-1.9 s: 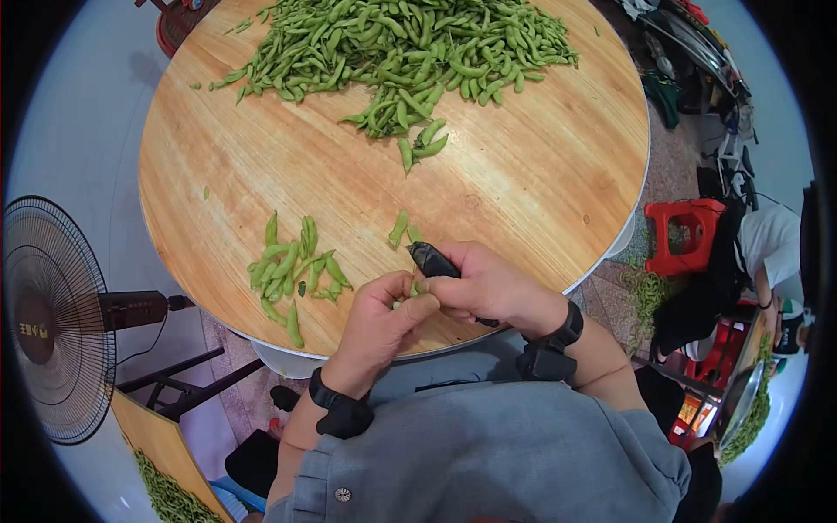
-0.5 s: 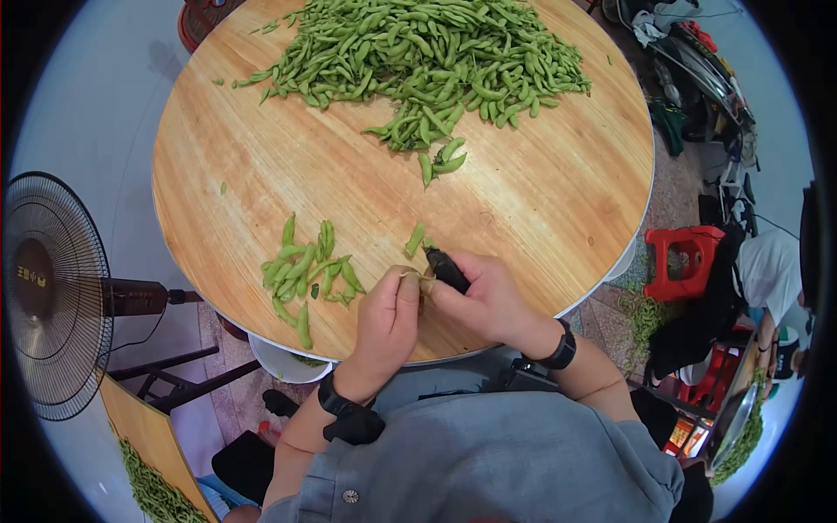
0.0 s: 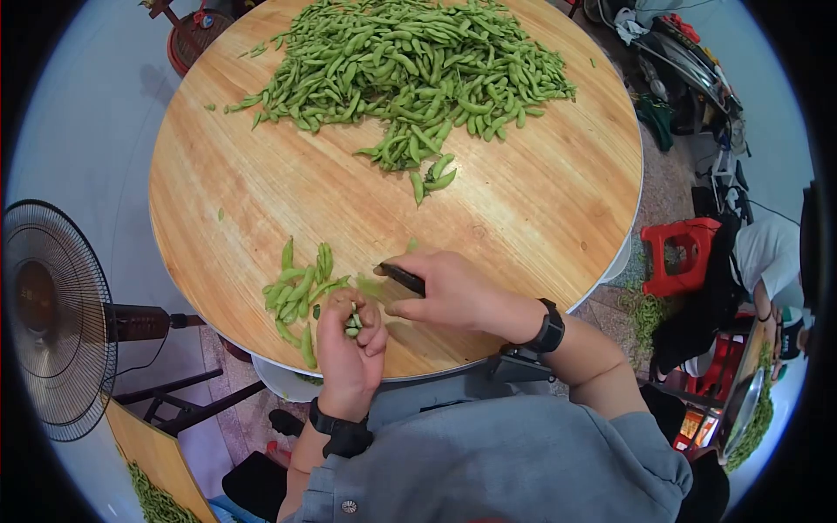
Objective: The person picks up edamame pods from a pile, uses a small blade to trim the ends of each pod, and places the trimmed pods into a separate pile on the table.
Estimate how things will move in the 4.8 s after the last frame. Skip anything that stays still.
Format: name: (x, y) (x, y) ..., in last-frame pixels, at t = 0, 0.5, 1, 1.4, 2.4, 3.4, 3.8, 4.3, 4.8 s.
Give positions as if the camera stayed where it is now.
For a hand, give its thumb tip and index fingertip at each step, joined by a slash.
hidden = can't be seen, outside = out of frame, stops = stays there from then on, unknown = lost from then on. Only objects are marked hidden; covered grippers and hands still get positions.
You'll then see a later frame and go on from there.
black utility knife: (404, 277) (415, 209) (445, 291) (450, 291) (447, 288) (463, 261) (457, 271) (453, 285) (423, 270)
green edamame pod: (371, 286) (355, 290) stops
green edamame pod: (417, 187) (394, 232) (416, 282) (419, 285) (426, 314) (428, 283) (433, 296) (429, 292) (405, 288)
handful of shelled beans: (353, 322) (378, 316) (403, 302) (403, 311) hidden hidden hidden hidden hidden
left hand: (343, 297)/(355, 300) (367, 287)/(383, 291) (419, 296)/(423, 299) (421, 305)/(417, 297) (430, 309)/(439, 326) (421, 298)/(437, 306) (428, 310)/(435, 324) (414, 294)/(419, 315) (398, 296)/(405, 312)
right hand: (395, 285)/(395, 266) (397, 234)/(416, 233) (443, 298)/(423, 272) (446, 301)/(426, 266) (430, 305)/(432, 313) (443, 273)/(441, 271) (435, 293)/(442, 295) (426, 299)/(432, 291) (403, 282)/(409, 295)

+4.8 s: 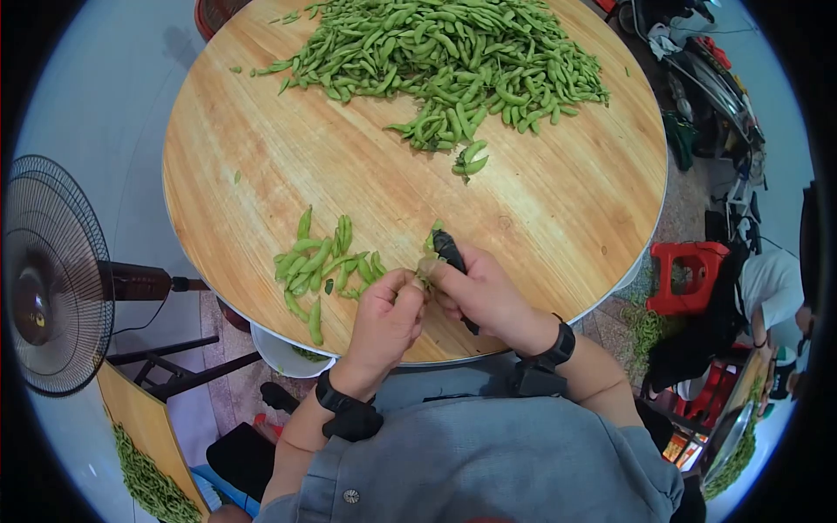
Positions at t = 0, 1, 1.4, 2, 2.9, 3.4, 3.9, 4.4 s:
black utility knife: (450, 254) (480, 246) (473, 275) (472, 285) (466, 288) (472, 270) (464, 282) (455, 264)
green edamame pod: (426, 271) (386, 262) stops
green edamame pod: (473, 166) (438, 254) (431, 267) (436, 272) (432, 285) (445, 292) (439, 307) (435, 295)
left hand: (420, 278)/(425, 295) (418, 271)/(437, 259) (429, 282)/(438, 289) (439, 290)/(444, 289) (423, 296)/(434, 306) (434, 297)/(443, 315) (445, 303)/(438, 313) (431, 288)/(432, 297)
right hand: (428, 264)/(432, 278) (459, 265)/(462, 272) (460, 288)/(447, 267) (469, 297)/(448, 263) (468, 300)/(435, 280) (462, 291)/(455, 290) (455, 307)/(455, 309) (449, 284)/(451, 290)

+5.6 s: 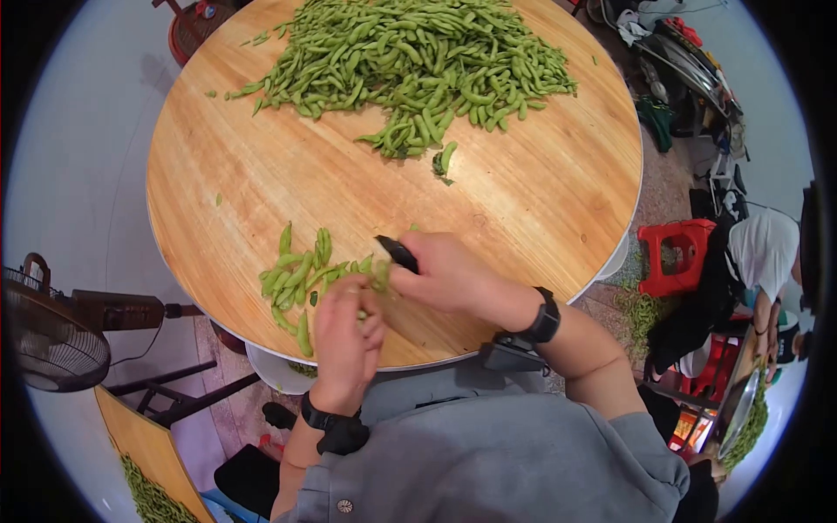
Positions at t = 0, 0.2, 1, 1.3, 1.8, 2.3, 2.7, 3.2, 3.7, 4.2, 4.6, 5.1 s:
black utility knife: (400, 254) (425, 190) (463, 240) (456, 281) (457, 283) (470, 274) (458, 276) (457, 284) (451, 278) (458, 262) (453, 261) (443, 265)
green edamame pod: (447, 156) (447, 156) (427, 262) (425, 271) (430, 278) (428, 285) (441, 299) (437, 309) (429, 309) (437, 277) (431, 288) (421, 294)
handful of shelled beans: (361, 314) (339, 316) (418, 326) (416, 329) (415, 332) (414, 336) (423, 344) (420, 331) (416, 319) (413, 307) (406, 322) (397, 340)
left hand: (364, 285)/(377, 284) (326, 286)/(341, 289) (420, 282)/(439, 297) (417, 285)/(432, 300) (433, 292)/(440, 306) (414, 295)/(428, 323) (427, 305)/(436, 334) (445, 316)/(441, 329) (420, 291)/(427, 295) (431, 295)/(437, 307) (427, 289)/(430, 308) (418, 291)/(424, 314)
right hand: (394, 269)/(410, 266) (409, 197)/(428, 196) (447, 252)/(435, 240) (454, 292)/(428, 269) (453, 294)/(425, 274) (458, 288)/(445, 293) (450, 299)/(449, 300) (456, 309)/(454, 314) (449, 306)/(440, 304) (447, 284)/(445, 286) (432, 277)/(441, 285) (423, 276)/(433, 292)

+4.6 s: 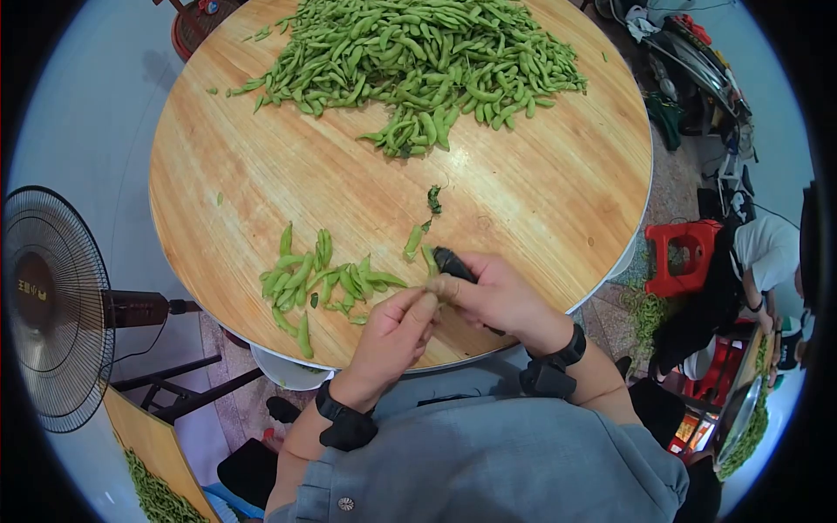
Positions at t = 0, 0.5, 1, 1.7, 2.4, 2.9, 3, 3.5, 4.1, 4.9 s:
black utility knife: (455, 267) (444, 271) (431, 257) (491, 296) (460, 276) (333, 268) (343, 259) (401, 255) (381, 285) (481, 281)
green edamame pod: (433, 293) (422, 299) (405, 283) (413, 242) (413, 242) hidden hidden hidden hidden hidden
pile of empty edamame shells: (315, 281) (315, 281) (315, 281) (315, 281) (315, 281) (297, 279) (299, 276) (340, 272) (320, 292) (255, 339)
handful of shelled beans: (406, 328) (396, 347) (387, 365) (397, 370) hidden hidden hidden hidden hidden hidden
dark green leaf scrap: (434, 200) (434, 200) (434, 200) (464, 315) (493, 295) (512, 282) (512, 282) (512, 282) hidden hidden
left hand: (429, 294)/(431, 314) (419, 297)/(425, 320) (399, 342)/(402, 358) (391, 343)/(401, 346) (370, 317)/(388, 310) (280, 373)/(292, 390) (246, 351)/(263, 360) (375, 299)/(347, 245) (369, 301)/(353, 268) (310, 313)/(297, 304)
right hand: (433, 283)/(442, 291) (423, 283)/(434, 299) (410, 270)/(421, 287) (470, 312)/(468, 306) (444, 308)/(458, 265) (330, 300)/(338, 264) (329, 295)/(335, 264) (393, 280)/(395, 274) (395, 295)/(402, 281) (466, 292)/(465, 288)

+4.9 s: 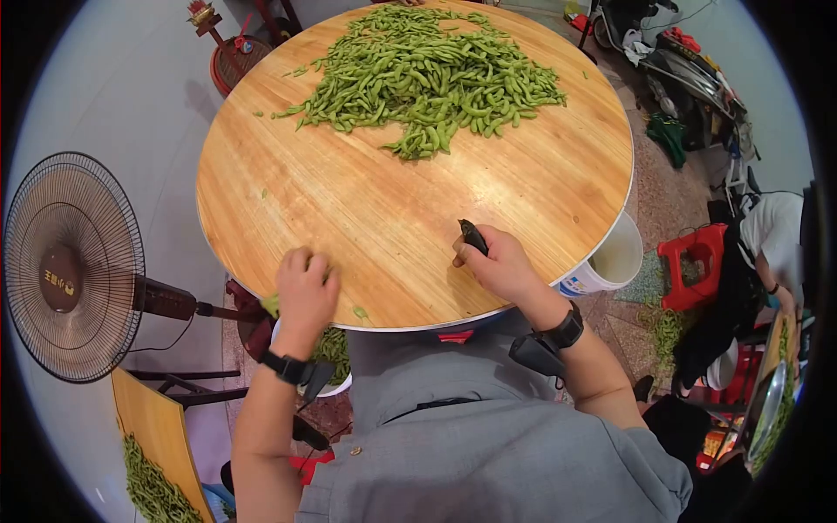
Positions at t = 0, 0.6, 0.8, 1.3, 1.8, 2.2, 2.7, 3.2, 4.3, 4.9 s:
black utility knife: (473, 238) (481, 213) (465, 140) (454, 156) (460, 223) (455, 223) (456, 228) (466, 231) (464, 222) (458, 226)
green edamame pod: hidden hidden hidden (439, 183) (431, 218) (430, 214) (434, 222) (440, 223) (448, 237) (440, 248)
left hand: (334, 272)/(324, 263) (323, 307)/(318, 294) (356, 313)/(352, 301) (375, 238)/(380, 238) (429, 228)/(441, 237) (429, 225)/(437, 234) (435, 237)/(431, 234) (427, 229)/(441, 245) (454, 252)/(450, 254) (432, 229)/(438, 243)
right hand: (461, 246)/(461, 247) (470, 222)/(474, 228) (453, 149)/(463, 155) (440, 167)/(442, 176) (456, 228)/(444, 217) (452, 230)/(435, 216) (454, 235)/(437, 216) (465, 235)/(440, 224) (456, 236)/(454, 238) (451, 239)/(448, 243)

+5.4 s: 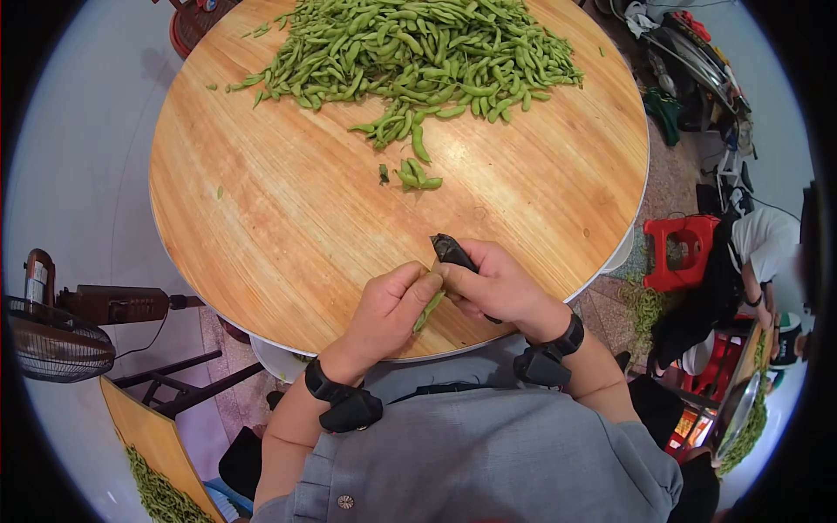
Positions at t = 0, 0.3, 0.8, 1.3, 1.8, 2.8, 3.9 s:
black utility knife: (454, 256) (447, 247) (446, 261) (448, 262) (454, 257) (458, 263) (424, 174)
green edamame pod: (429, 306) (425, 299) (414, 261) (417, 260) (418, 251) (425, 270) (381, 260)
left hand: (437, 278)/(429, 297) (426, 262)/(433, 285) (394, 233)/(412, 244) (407, 243)/(422, 252) (406, 254)/(416, 244) (416, 269)/(426, 251) (345, 252)/(362, 256)
right hand: (437, 267)/(443, 281) (431, 260)/(436, 272) (421, 279)/(437, 256) (429, 277)/(425, 267) (438, 273)/(442, 262) (446, 282)/(438, 272) (415, 186)/(428, 174)

